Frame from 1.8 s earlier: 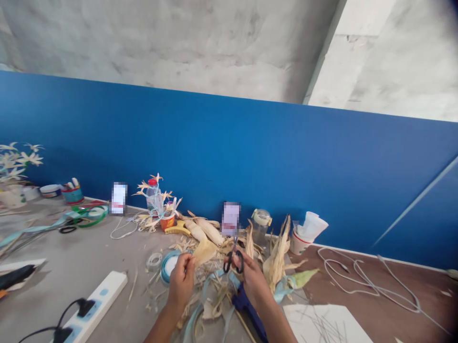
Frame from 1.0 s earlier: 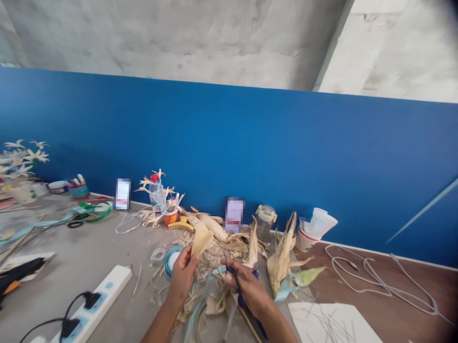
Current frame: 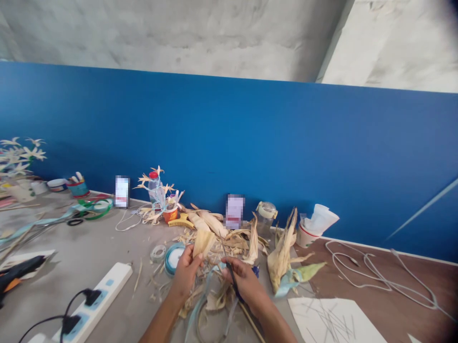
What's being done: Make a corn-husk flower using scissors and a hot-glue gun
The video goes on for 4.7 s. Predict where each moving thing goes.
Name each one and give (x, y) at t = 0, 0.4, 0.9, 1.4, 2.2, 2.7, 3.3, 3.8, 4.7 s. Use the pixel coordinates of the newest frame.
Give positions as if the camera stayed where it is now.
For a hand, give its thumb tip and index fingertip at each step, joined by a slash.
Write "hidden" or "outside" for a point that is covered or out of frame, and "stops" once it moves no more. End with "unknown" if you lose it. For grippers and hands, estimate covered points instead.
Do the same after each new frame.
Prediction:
black-handled scissors: (229, 268) (229, 268) (235, 257) (232, 261) (216, 275) (217, 274) (219, 272) (227, 285) (235, 282)
pale corn husk piece: (203, 242) (205, 246) (216, 262) (209, 256) (200, 248) (200, 248) (196, 247) (201, 255) (209, 254)
left hand: (203, 253)/(203, 248) (206, 256)/(207, 259) (217, 270)/(223, 263) (215, 260)/(215, 256) (204, 252)/(204, 252) (203, 251)/(203, 251) (203, 252)/(201, 254) (203, 262)/(202, 261) (202, 263)/(202, 243)
right hand: (221, 272)/(219, 262) (222, 268)/(221, 258) (226, 259)/(230, 246) (228, 263)/(229, 248) (214, 283)/(213, 270) (215, 281)/(213, 267) (220, 284)/(214, 276) (237, 297)/(232, 304) (244, 297)/(240, 303)

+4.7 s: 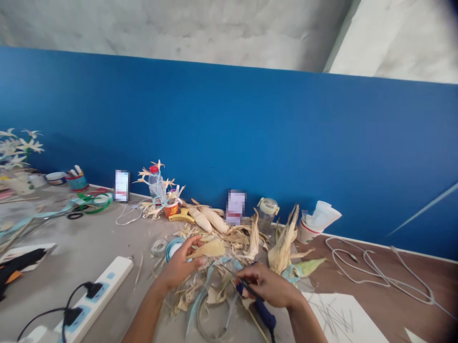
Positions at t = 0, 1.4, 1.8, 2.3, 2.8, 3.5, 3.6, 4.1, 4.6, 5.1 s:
black-handled scissors: (236, 277) (224, 274) (224, 274) (223, 273) (222, 275) (220, 277) (220, 277) (221, 276) (221, 277) (226, 280)
pale corn husk piece: (210, 249) (204, 248) (203, 248) (209, 244) (209, 242) (210, 243) (209, 243) (210, 242) (207, 239) (202, 249)
left hand: (204, 258)/(203, 238) (201, 243)/(201, 249) (201, 243)/(200, 250) (204, 246)/(206, 244) (205, 246)/(207, 249) (206, 247)/(208, 246) (206, 247)/(208, 245) (207, 248)/(207, 248) (204, 245)/(204, 242) (200, 244)/(202, 242)
right hand: (245, 292)/(241, 297) (228, 283)/(218, 274) (227, 286)/(218, 280) (227, 282)/(218, 275) (224, 281)/(215, 275) (219, 284)/(214, 282) (218, 284)/(213, 282) (219, 283)/(213, 280) (219, 286)/(214, 281) (226, 295)/(218, 289)

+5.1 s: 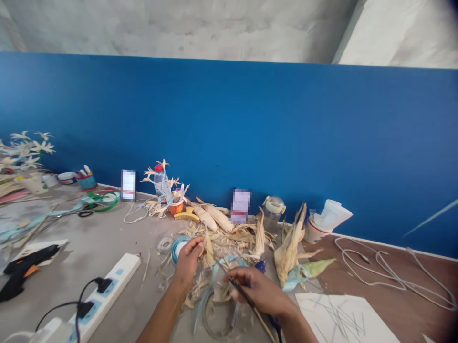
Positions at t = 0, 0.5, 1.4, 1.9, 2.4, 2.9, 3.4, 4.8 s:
black-handled scissors: (231, 279) (232, 272) (234, 277) (233, 279) (232, 282) (236, 283) (241, 253) (248, 251)
pale corn husk piece: (208, 248) (209, 250) (214, 252) (214, 255) (213, 259) (213, 260) (210, 246) (229, 263)
left hand: (205, 243)/(207, 241) (208, 245)/(209, 248) (209, 257)/(208, 262) unknown
right hand: (232, 295)/(224, 288) (232, 285)/(226, 279) (237, 290)/(228, 284) (238, 291)/(225, 285) (236, 294)/(225, 289) (235, 296)/(229, 293) (234, 262)/(234, 250) (237, 257)/(243, 245)

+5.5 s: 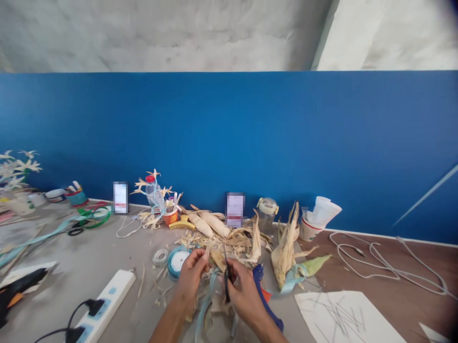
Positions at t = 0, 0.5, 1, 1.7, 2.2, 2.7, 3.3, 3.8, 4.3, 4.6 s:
black-handled scissors: (227, 272) (216, 275) stops
right hand: (223, 277)/(222, 261) (218, 290)/(213, 272) (218, 289)/(213, 272) (220, 287)/(213, 270) (220, 287)/(213, 271) (221, 286)/(213, 270) (217, 292)/(213, 275) (218, 288)/(214, 270) (217, 292)/(213, 276) (217, 291)/(213, 275)

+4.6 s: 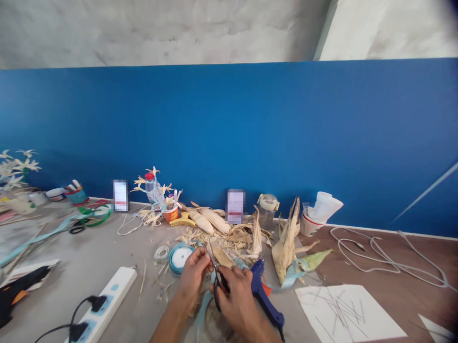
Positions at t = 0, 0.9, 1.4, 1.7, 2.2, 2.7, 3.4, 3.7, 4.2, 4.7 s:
black-handled scissors: (216, 272) (216, 271) (218, 271) (218, 271) (219, 272) (224, 270) (229, 267) (227, 269) (228, 271) (235, 266)
left hand: (212, 254)/(211, 259) (212, 253)/(210, 258) (213, 256)/(209, 262) (215, 257)/(211, 264) (214, 256)/(211, 264) (212, 253)/(211, 259) (206, 249)/(205, 253) (206, 250)/(203, 253) (210, 253)/(206, 250) (212, 256)/(210, 250)
right hand: (219, 286)/(214, 271) (221, 284)/(213, 269) (220, 283)/(213, 270) (222, 284)/(213, 268) (221, 283)/(212, 269) (221, 278)/(217, 266) (226, 273)/(223, 259) (229, 278)/(223, 267) (236, 282)/(228, 278) (241, 275)/(231, 268)

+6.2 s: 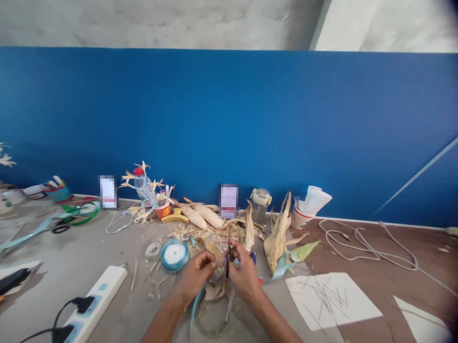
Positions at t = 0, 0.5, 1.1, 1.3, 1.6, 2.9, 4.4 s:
black-handled scissors: (228, 255) (207, 269) (206, 267) (206, 266) (206, 266) (205, 267) (215, 253)
pale corn husk piece: (219, 259) (197, 248) (195, 247) (196, 246) (196, 245) (194, 245) (192, 242)
left hand: (217, 261)/(215, 266) (198, 246)/(195, 248) stops
right hand: (226, 257)/(224, 242) (211, 284)/(205, 267) (212, 285)/(205, 265) (212, 284)/(204, 266) (213, 282)/(205, 266) (211, 284)/(204, 268) (217, 263)/(219, 251)

